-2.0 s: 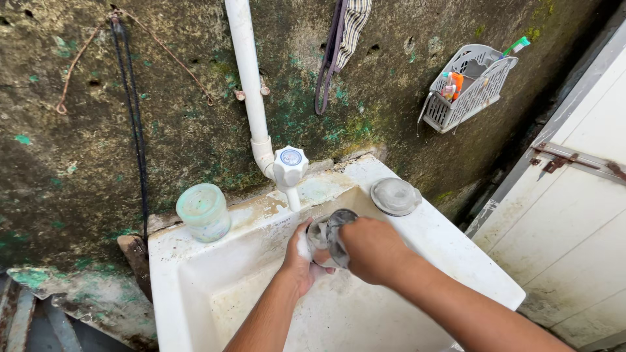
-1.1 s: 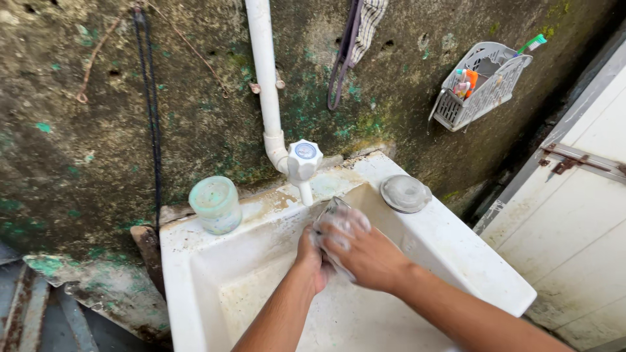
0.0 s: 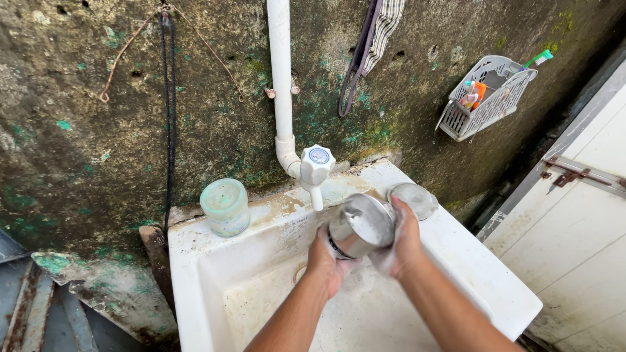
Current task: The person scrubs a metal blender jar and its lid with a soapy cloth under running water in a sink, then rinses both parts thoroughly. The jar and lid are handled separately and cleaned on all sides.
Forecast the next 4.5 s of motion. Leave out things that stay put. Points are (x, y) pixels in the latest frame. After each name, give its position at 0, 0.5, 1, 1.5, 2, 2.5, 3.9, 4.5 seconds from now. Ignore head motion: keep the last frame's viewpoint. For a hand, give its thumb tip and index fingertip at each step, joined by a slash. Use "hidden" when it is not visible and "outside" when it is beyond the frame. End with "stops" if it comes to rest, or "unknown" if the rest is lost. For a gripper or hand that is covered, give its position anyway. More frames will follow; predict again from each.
steel blender jar with black base: (359, 228) (355, 226) (337, 227) (341, 228) (346, 235) (369, 244) (370, 234) (363, 237)
soapy grey cloth: (383, 254) (383, 238) (382, 239) (378, 243) (382, 242) (394, 229) (383, 224) (372, 236)
left hand: (328, 220)/(346, 219) (368, 229)/(325, 206) (345, 216)/(319, 210) (344, 216)/(317, 217) (359, 221)/(326, 215) (371, 226)/(365, 221) (388, 265)/(370, 202) (379, 268)/(369, 206)
right hand: (394, 196)/(366, 196) (393, 207)/(370, 208) (367, 240)/(364, 232) (374, 251)/(376, 241) (378, 248)/(378, 232) (390, 237)/(392, 212) (381, 224)/(386, 221) (377, 258)/(373, 252)

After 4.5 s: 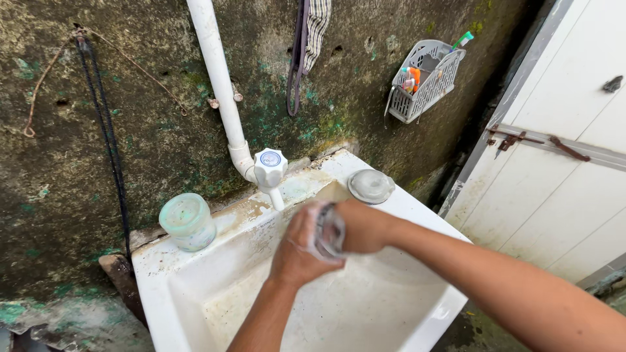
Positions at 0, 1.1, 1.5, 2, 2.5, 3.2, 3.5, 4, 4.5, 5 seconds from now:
steel blender jar with black base: (324, 233) (324, 236) (327, 230) (324, 235) (324, 232) (327, 239) (330, 241) (326, 224) (308, 234) (322, 237)
soapy grey cloth: (334, 231) (334, 232) (341, 221) (331, 233) (329, 233) (333, 237) (336, 237) (364, 192) (320, 229) (340, 213)
left hand: (344, 260)/(326, 203) (339, 262)/(325, 205) (341, 261)/(321, 205) (340, 259)/(320, 204) (339, 263)/(322, 203) (343, 267)/(329, 209) (344, 266)/(330, 209) (344, 248)/(310, 201) (298, 210)/(296, 209) (312, 215)/(308, 212)
right hand: (340, 251)/(336, 246) (336, 249)/(335, 238) (333, 245)/(331, 234) (334, 255)/(325, 246) (342, 244)/(344, 237) (339, 252)/(333, 245) (344, 254)/(340, 250) (374, 178)/(359, 184) (313, 232)/(313, 210) (336, 213)/(328, 203)

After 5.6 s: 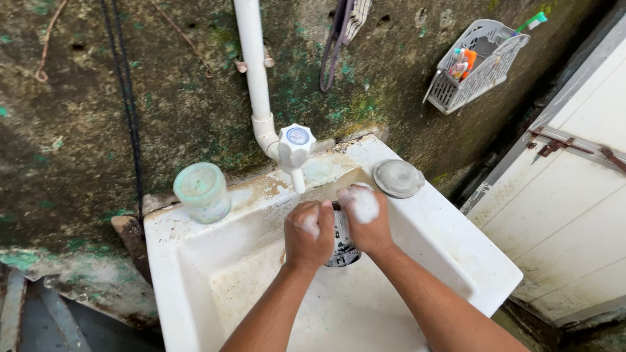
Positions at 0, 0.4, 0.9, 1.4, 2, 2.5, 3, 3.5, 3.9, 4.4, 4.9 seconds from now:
steel blender jar with black base: (341, 238) (313, 224) (305, 217) (304, 213) (305, 201) (326, 221) (328, 217) (331, 230) (313, 222) stops
soapy grey cloth: (356, 198) (341, 210) (343, 224) (340, 233) (339, 212) (352, 214) (360, 205) (351, 201) (349, 216) stops
left hand: (326, 201)/(323, 222) (281, 198)/(297, 206) (264, 209)/(283, 207) (261, 208)/(283, 206) (262, 196)/(286, 202) (309, 191)/(309, 203) (306, 186)/(310, 200) (311, 192)/(314, 196) (277, 191)/(289, 209) (275, 188)/(290, 206) (271, 190)/(287, 212)
right hand: (345, 198)/(347, 208) (330, 222)/(328, 191) (344, 228)/(340, 217) (335, 232)/(329, 218) (347, 224)/(341, 205) (367, 219)/(355, 209) (361, 218)/(354, 205) (351, 207)/(345, 195) (354, 214)/(342, 209) (354, 218)/(343, 208) (349, 228)/(336, 212)

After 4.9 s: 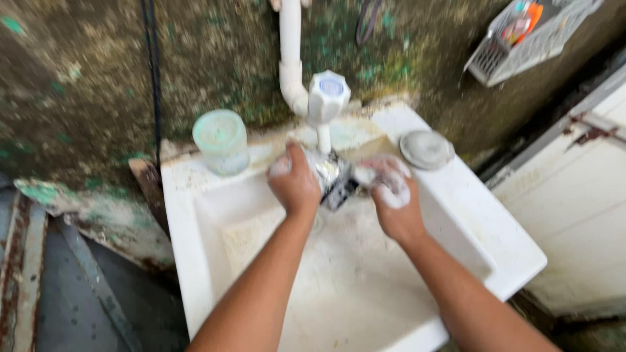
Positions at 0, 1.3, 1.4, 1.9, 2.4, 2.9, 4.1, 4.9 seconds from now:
steel blender jar with black base: (329, 180) (348, 180) (353, 179) (341, 190) (350, 188) (351, 189) (368, 185) (360, 188)
soapy grey cloth: (374, 177) (370, 209) (372, 210) (375, 170) (368, 163) (370, 165) (390, 204) (382, 169)
left hand: (292, 143)/(306, 168) (303, 143)/(320, 162) (325, 152)/(326, 150) (324, 154)/(327, 172) (339, 146)/(336, 164) (341, 143)/(337, 158) (344, 140)/(346, 167) (340, 143)/(342, 170)
right hand: (372, 190)/(361, 171) (374, 167)/(353, 174) (379, 164)/(359, 171) (370, 164)/(371, 150) (369, 172)/(368, 149) (371, 177)/(366, 154) (391, 154)/(351, 171) (376, 161)/(371, 163)

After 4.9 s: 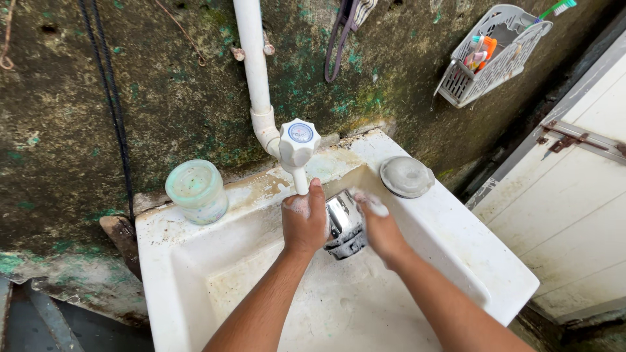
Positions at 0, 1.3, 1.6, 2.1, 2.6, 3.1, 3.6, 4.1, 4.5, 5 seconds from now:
steel blender jar with black base: (342, 225) (344, 222) (344, 226) (350, 220) (350, 220) (335, 219) (336, 211) (329, 217) (344, 217) (344, 226)
soapy grey cloth: (364, 200) hidden (358, 194) (360, 189) (361, 184) (355, 199) (358, 194) (348, 205) (362, 201) (354, 194)
left hand: (318, 181)/(323, 207) (311, 176)/(318, 204) (332, 185)/(333, 215) (320, 183)/(330, 207) (333, 183)/(330, 215) (312, 179)/(316, 202) (311, 176)/(314, 197) (309, 174)/(316, 199) (316, 176)/(317, 203) (332, 183)/(332, 208)
right hand: (357, 194)/(353, 195) (357, 202)/(333, 212) (357, 193)/(366, 187) (363, 198)/(339, 212) (368, 189)/(355, 186) (355, 211)/(345, 188) (349, 193)/(345, 182) (338, 212)/(335, 199) (358, 193)/(339, 200) (357, 192)/(348, 200)

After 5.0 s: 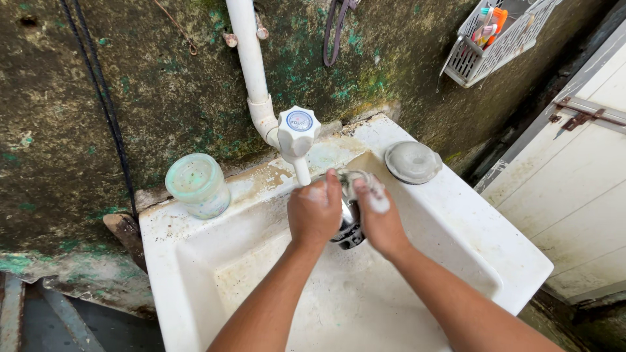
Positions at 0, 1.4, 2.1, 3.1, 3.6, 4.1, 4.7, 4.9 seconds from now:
steel blender jar with black base: (348, 217) (319, 194) (315, 190) (330, 202) (327, 197) (330, 199) (339, 201) (342, 203)
soapy grey cloth: (358, 184) (359, 193) (350, 198) (372, 193) (366, 207) (365, 194) (363, 182) (366, 181)
left hand: (334, 173)/(335, 199) (274, 173)/(289, 183) (270, 170)/(283, 181) (289, 167)/(307, 181) (287, 157)/(308, 182) (292, 157)/(309, 187) (291, 165)/(311, 181) (313, 166)/(318, 191)
right hand: (361, 182)/(352, 191) (357, 205)/(355, 192) (348, 213)/(341, 197) (372, 195)/(368, 188) (361, 218)/(362, 199) (371, 202)/(359, 193) (367, 183)/(338, 192) (367, 183)/(357, 185)

